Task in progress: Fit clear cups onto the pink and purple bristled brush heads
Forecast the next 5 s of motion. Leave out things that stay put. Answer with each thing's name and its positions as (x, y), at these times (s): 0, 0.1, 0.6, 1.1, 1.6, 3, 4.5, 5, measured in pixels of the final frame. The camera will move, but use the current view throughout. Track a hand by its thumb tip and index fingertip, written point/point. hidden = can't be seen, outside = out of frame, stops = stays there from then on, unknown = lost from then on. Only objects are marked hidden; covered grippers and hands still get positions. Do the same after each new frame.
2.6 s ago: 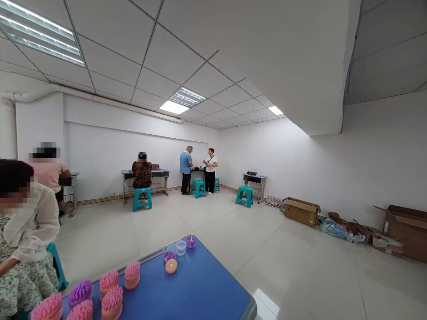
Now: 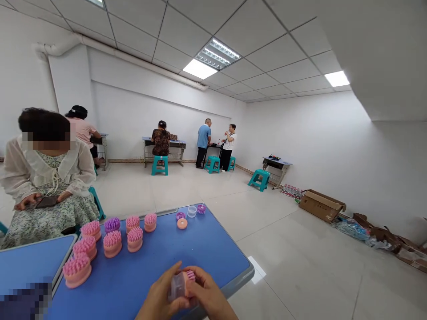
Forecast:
pink brush head with clear cup: (184, 284) (197, 267) (218, 251) (214, 251) (199, 276) (182, 285) (177, 289) (176, 295)
peach round cap: (182, 223) (182, 223) (185, 220) (189, 233) (175, 278) (167, 285) (159, 293) (158, 299)
left hand: (186, 300)/(183, 266) (189, 269)/(184, 243) (187, 223)/(180, 217) (189, 232)/(187, 235) (180, 285)/(183, 261) (166, 292)/(171, 270) (166, 311)/(169, 278) (163, 314)/(168, 277)
right hand: (186, 280)/(181, 271) (201, 261)/(197, 258) (224, 249)/(219, 246) (218, 251)/(215, 245) (205, 290)/(203, 267) (189, 300)/(181, 277) (174, 305)/(174, 276) (175, 313)/(172, 282)

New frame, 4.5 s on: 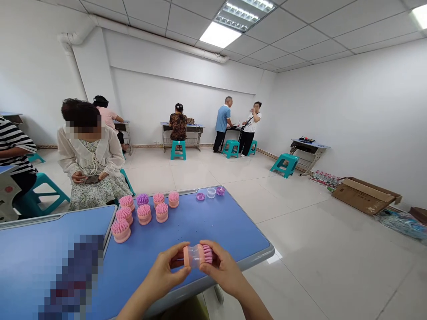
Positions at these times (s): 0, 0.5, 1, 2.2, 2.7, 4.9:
pink brush head with clear cup: (201, 255) (200, 260) (198, 254) (194, 264) (184, 240) (177, 210)
peach round cap: (187, 256) (186, 262) (184, 256) (182, 269) (179, 250) (177, 217)
left hand: (192, 270)/(193, 246) (190, 272)/(193, 245) (188, 266)/(189, 242) (184, 284)/(186, 258) (181, 254)/(181, 240) unknown
right hand: (199, 267)/(197, 245) (200, 273)/(196, 250) (196, 266)/(195, 245) (192, 277)/(188, 253) (179, 251)/(180, 233) (222, 193)/(223, 190)

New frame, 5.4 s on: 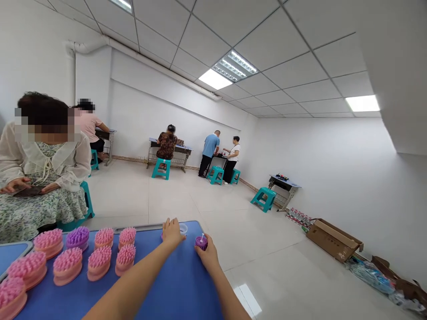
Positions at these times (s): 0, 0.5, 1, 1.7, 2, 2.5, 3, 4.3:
purple brush head with white stem: (202, 243) (206, 249) (188, 300) outside outside hidden hidden hidden
clear plastic cup: (182, 230) (186, 230) (168, 273) outside outside outside outside outside
left hand: (184, 233)/(180, 222) (190, 232)/(188, 226) (172, 291)/(171, 272) outside outside outside outside outside
right hand: (196, 247)/(202, 233) (202, 251)/(206, 237) (186, 293)/(197, 266) outside/(137, 312) outside outside outside outside

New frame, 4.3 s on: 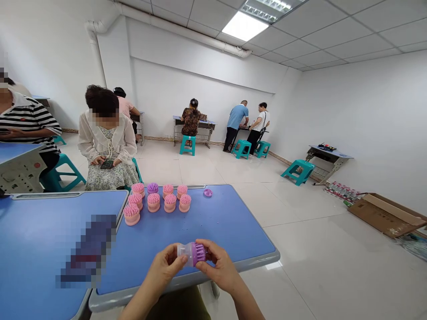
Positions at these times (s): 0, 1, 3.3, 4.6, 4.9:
purple brush head with white stem: (198, 253) (199, 252) (256, 229) (213, 257) (212, 257)
clear plastic cup: (185, 254) (187, 254) (244, 224) (203, 260) (202, 259)
purple round cap: (207, 193) (207, 193) (222, 208) (191, 261) (190, 262)
left hand: (189, 253)/(188, 253) (189, 262)/(187, 244) (219, 214)/(224, 201) (197, 276)/(195, 247) (196, 276)/(195, 248)
right hand: (196, 265)/(193, 244) (199, 258)/(195, 239) (253, 231)/(251, 222) (214, 264)/(210, 244) (212, 263)/(208, 244)

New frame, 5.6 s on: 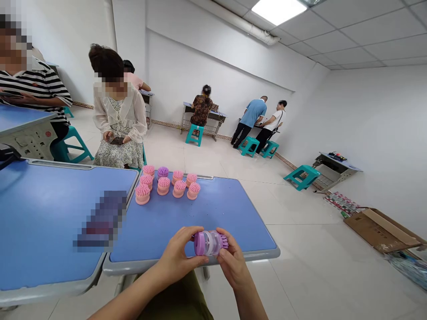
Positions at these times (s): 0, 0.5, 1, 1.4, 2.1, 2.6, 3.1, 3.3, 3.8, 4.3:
purple brush head with white stem: (222, 243) (221, 244) (219, 245) (216, 245) (213, 242) (212, 244) (212, 244) (210, 242) (212, 245) (210, 246)
clear plastic cup: (211, 244) (210, 244) (208, 245) (210, 244) (202, 241) (201, 245) (202, 247) (200, 242) (202, 246) (201, 246)
left hand: (204, 257)/(205, 231) (205, 261)/(205, 232) (205, 263)/(204, 233) (210, 256)/(207, 222) (202, 250)/(201, 232) (199, 261)/(199, 233) (195, 259)/(199, 235) (196, 256)/(198, 234) (197, 260)/(199, 233) (194, 260)/(199, 234)
right hand: (222, 248)/(217, 231) (217, 253)/(216, 233) (214, 255)/(212, 234) (217, 253)/(210, 234) (208, 251)/(208, 227) (205, 253)/(206, 238) (208, 241)/(203, 240) (208, 252)/(205, 230) (210, 245)/(204, 238) (208, 252)/(204, 237)

